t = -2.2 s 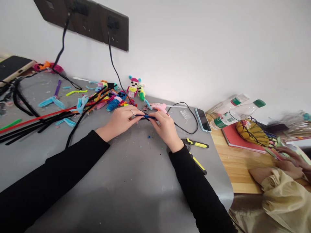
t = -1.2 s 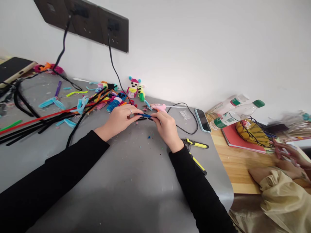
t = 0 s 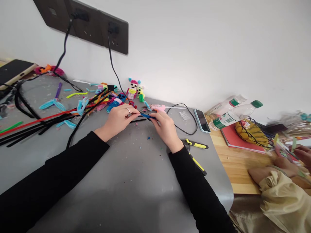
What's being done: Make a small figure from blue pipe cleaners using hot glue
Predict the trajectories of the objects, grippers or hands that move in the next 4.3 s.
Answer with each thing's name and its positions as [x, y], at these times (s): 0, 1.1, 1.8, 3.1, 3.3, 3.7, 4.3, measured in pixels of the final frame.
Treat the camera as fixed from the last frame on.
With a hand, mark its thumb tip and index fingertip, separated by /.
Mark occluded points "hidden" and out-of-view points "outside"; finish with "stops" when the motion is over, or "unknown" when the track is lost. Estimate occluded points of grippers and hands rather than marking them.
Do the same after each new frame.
dark blue pipe cleaner piece: [145, 116] [143, 114] [141, 113] [142, 109] [142, 109] [137, 104] [138, 107]
yellow and black pliers: [188, 148] [188, 148] [188, 148] [184, 146] [183, 138] [157, 118] [154, 121]
left hand: [138, 113]/[139, 115] [145, 117]/[144, 115] [143, 112]/[139, 112] [142, 113]/[140, 109] [143, 114]/[141, 110] [139, 106]/[137, 105] [141, 109]/[139, 107]
right hand: [151, 117]/[147, 117] [148, 119]/[145, 118] [144, 121]/[142, 122] [193, 156]/[191, 145] [182, 146]/[184, 139] [154, 126]/[157, 120] [151, 132]/[155, 126]

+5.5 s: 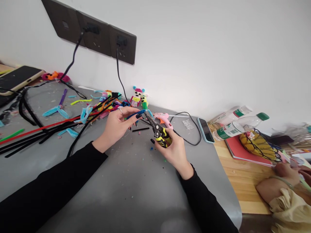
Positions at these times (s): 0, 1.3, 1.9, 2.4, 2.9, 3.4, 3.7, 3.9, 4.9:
left hand: [143, 115]/[140, 113] [144, 118]/[142, 115] [144, 120]/[143, 117] [145, 120]/[143, 119] [144, 119]/[142, 116] stops

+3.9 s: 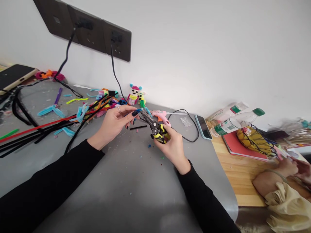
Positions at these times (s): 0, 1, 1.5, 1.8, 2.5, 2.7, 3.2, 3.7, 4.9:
right hand: [156, 139]/[157, 128] [158, 138]/[158, 130] [156, 138]/[158, 136] [154, 138]/[156, 131] [155, 139]/[155, 132] [156, 138]/[157, 134] [158, 137]/[158, 126] stops

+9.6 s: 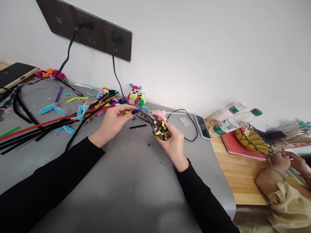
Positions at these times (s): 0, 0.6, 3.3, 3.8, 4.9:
dark blue pipe cleaner piece: [136, 111] [137, 112] [139, 116] [142, 119] [143, 122]
yellow and black pliers: [158, 127] [157, 127] hidden [187, 155] [187, 155]
left hand: [138, 112]/[137, 110] [140, 113]/[137, 112] [137, 111]/[129, 111] [143, 117]/[137, 117] [141, 120]/[141, 120]
right hand: [159, 134]/[159, 125] [158, 135]/[158, 126] [153, 142]/[137, 139] [145, 121]/[142, 120] [146, 123]/[141, 122]

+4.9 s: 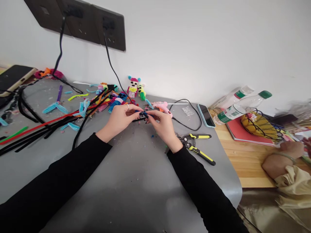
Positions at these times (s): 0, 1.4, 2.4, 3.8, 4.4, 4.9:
dark blue pipe cleaner piece: [144, 115] [147, 115] [146, 112] [136, 107] stops
pink hot glue gun: [162, 107] [162, 107] [162, 107] [162, 101] stops
left hand: [142, 113]/[143, 112] [146, 118]/[149, 116] [140, 111]/[143, 113] [136, 109]/[134, 106] [138, 109]/[135, 106] [135, 110]/[135, 107]
right hand: [147, 115]/[142, 114] [148, 115]/[146, 117] [150, 113]/[147, 109] [160, 110]/[166, 104] [162, 109]/[165, 102] [161, 108]/[164, 101]

